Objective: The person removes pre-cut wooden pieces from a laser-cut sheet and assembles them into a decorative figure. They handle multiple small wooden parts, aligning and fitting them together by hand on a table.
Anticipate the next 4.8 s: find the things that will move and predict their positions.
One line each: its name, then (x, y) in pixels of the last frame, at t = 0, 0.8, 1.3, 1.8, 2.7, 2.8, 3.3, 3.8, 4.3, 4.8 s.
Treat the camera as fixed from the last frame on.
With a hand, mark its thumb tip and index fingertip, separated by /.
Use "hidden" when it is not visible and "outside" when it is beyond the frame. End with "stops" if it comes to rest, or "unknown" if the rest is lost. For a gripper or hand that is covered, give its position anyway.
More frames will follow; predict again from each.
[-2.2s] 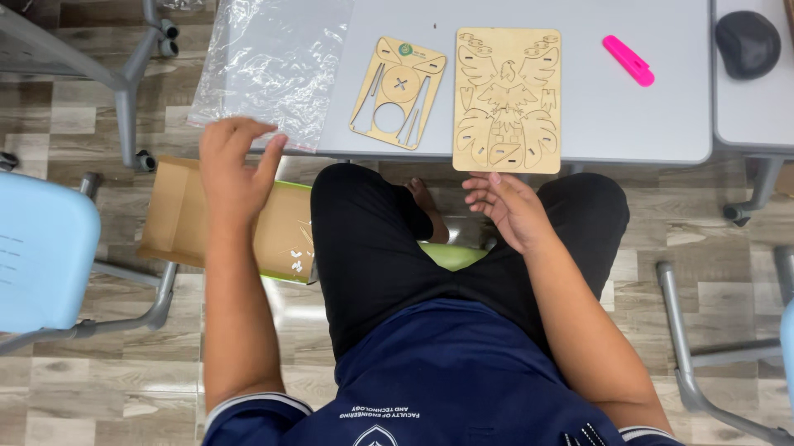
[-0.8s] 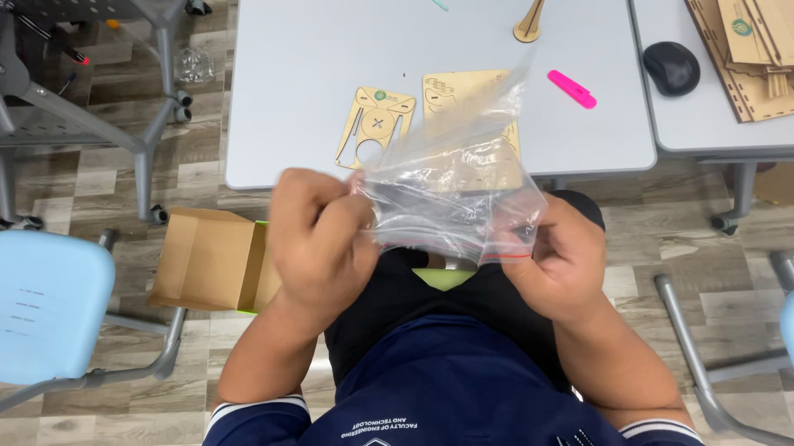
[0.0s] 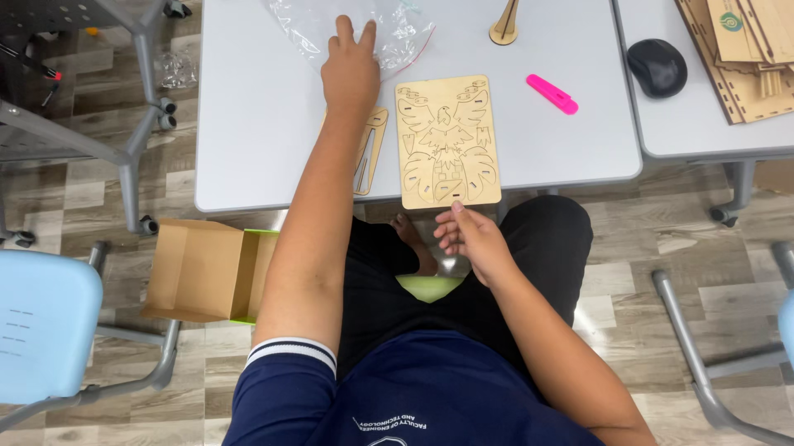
clear plastic zip bag: (354, 25) (378, 37) (383, 26) (378, 11) (385, 15) (388, 17) (406, 24) (421, 31) (424, 33) (439, 46)
large wooden sheet with eagle cutouts: (448, 141) (448, 136) (448, 138) (449, 137) (451, 138) (453, 140) (449, 139) (458, 118) (435, 41) (435, 36)
left hand: (369, 55)/(373, 8) (392, 74)/(401, 62) (387, 74)/(398, 66) (392, 67)/(394, 62) (405, 71)/(408, 65) (404, 75)/(408, 66) (423, 88)/(425, 78) (433, 106)/(438, 97) (427, 91)/(436, 75) (398, 6)/(392, 15)
right hand: (458, 207)/(440, 223) (465, 190)/(448, 209) (463, 193)/(445, 211) (462, 193)/(441, 210) (461, 194)/(441, 210) (462, 195)/(442, 212) (460, 193)/(442, 211) (474, 164)/(458, 185) (456, 92)/(439, 97) (453, 161)/(472, 128)

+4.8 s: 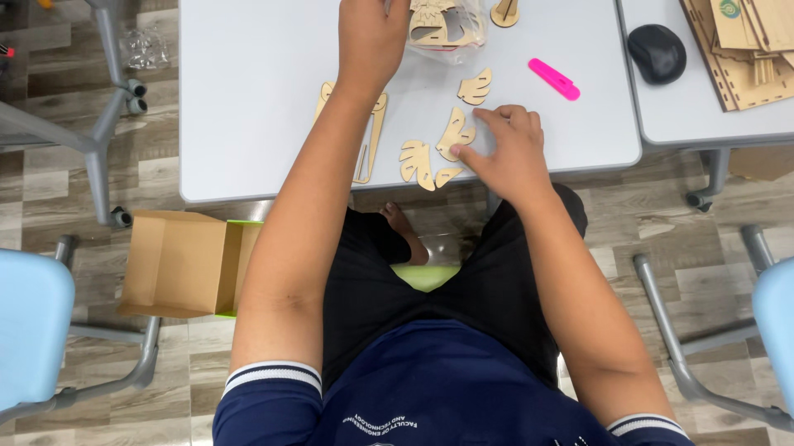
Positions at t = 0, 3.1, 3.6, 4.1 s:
clear plastic zip bag: (444, 27) (416, 33) (346, 41) (282, 48)
large wooden sheet with eagle cutouts: (440, 17) (420, 19) (341, 34) (271, 48)
right hand: (458, 148)/(477, 115) (464, 26)/outside (576, 67)/(576, 63) unknown

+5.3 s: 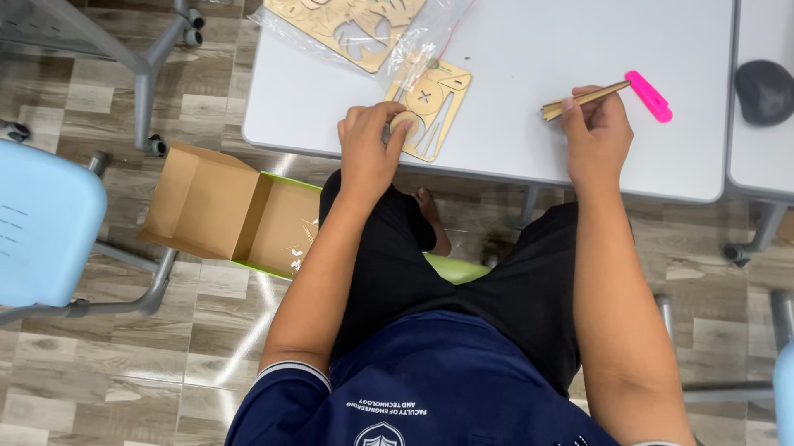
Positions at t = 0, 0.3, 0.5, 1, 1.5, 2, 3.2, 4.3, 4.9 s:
small wooden sheet with green logo: (422, 109) (424, 106) (427, 110) (469, 115) (494, 129) stops
round wooden base with cross slot: (404, 124) (407, 125) (413, 129) (456, 134) (490, 153) stops
tapered slotted wooden stand piece: (586, 98) (587, 96) (586, 97) (588, 99) (611, 96) (612, 98) (545, 183) (428, 141) (459, 146)
tapered slotted wooden stand piece: (586, 100) (590, 99) (590, 99) (592, 100) (616, 98) (618, 99) (554, 190) (518, 150) (509, 153)
left hand: (409, 123)/(401, 109) (412, 130)/(404, 103) (415, 136)/(406, 108) (459, 146)/(454, 123) (490, 183)/(489, 146) (492, 178)/(490, 139) (496, 202)/(499, 190) (423, 175)/(421, 159) (438, 173)/(438, 159)
right hand: (568, 101)/(576, 94) (570, 98)/(578, 92) (569, 100)/(576, 94) (570, 102)/(577, 95) (594, 99)/(598, 92) (596, 99)/(600, 91) (532, 194)/(528, 195) (530, 145)/(539, 125) (509, 167)/(516, 151)

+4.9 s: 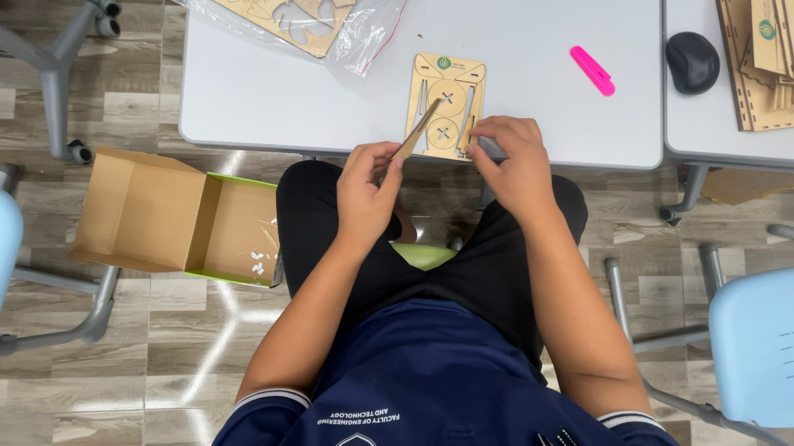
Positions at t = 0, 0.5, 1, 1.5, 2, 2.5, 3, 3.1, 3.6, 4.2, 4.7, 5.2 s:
small wooden sheet with green logo: (444, 107) (444, 107) (444, 107) (444, 107) (444, 107) (446, 105) (448, 104) (448, 104) (448, 102) (446, 121) stops
round wooden base with cross slot: (443, 133) (443, 133) (443, 133) (443, 133) hidden hidden hidden hidden hidden (448, 147) stops
tapered slotted wooden stand piece: (418, 130) (443, 122) (442, 121) (427, 120) (425, 124) (420, 123) (422, 98) (422, 97) (421, 93) (424, 129) stops
tapered slotted wooden stand piece: (470, 134) (469, 129) (471, 124) (471, 110) (471, 110) (473, 99) (467, 103) (466, 102) (465, 91) (476, 130) stops
left hand: (399, 159)/(398, 145) (420, 149)/(420, 135) (419, 149)/(419, 134) (410, 158)/(405, 141) (413, 148)/(409, 142) (410, 151)/(404, 148) (408, 137)/(416, 109) (407, 137)/(415, 107) (412, 139)/(416, 109) (419, 169)/(427, 152) (429, 161)/(442, 182) (441, 158)/(449, 171)
right hand: (469, 148)/(474, 132) (465, 162)/(468, 141) (465, 167)/(465, 145) (460, 151)/(470, 115) (423, 159)/(425, 127) (419, 162)/(417, 130) (422, 163)/(415, 144) (422, 161)/(414, 143) (432, 145)/(429, 129) (475, 172)/(456, 180) (470, 157)/(452, 170) (462, 157)/(458, 169)

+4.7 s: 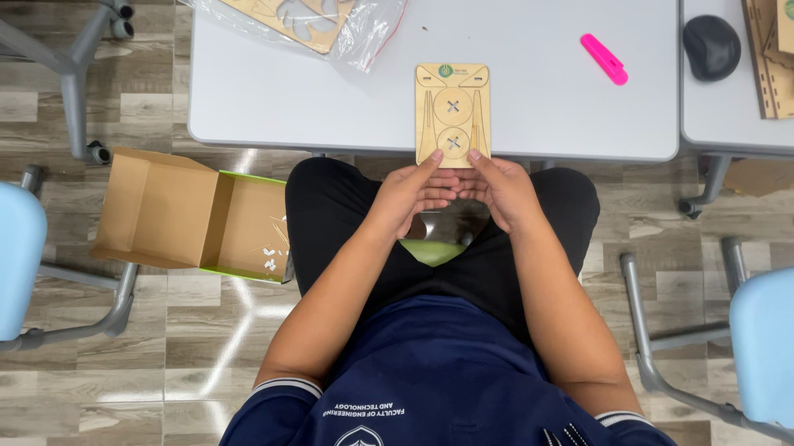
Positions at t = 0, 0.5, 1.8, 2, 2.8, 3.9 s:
clear plastic zip bag: (304, 19) (304, 19) (304, 19) (304, 19) outside outside
large wooden sheet with eagle cutouts: (292, 12) (292, 12) (292, 12) (292, 12) outside outside
small wooden sheet with green logo: (453, 115) (450, 117) (377, 12) (363, 3) outside outside
round wooden base with cross slot: (453, 142) (453, 144) (395, 30) (382, 20) outside outside
tapered slotted wooden stand piece: (428, 125) (426, 128) (356, 33) (351, 26) hidden hidden
tapered slotted wooden stand piece: (478, 124) (476, 125) (395, 3) outside outside outside
left hand: (435, 156)/(449, 176) (447, 152)/(455, 166) (393, 43)/(417, 48) (380, 65)/(405, 70) (309, 4)/outside (330, 49)/(326, 24)
right hand: (477, 151)/(459, 165) (469, 152)/(465, 163) (412, 26)/(429, 33) (399, 14)/(416, 21) outside (355, 42)/(340, 22)

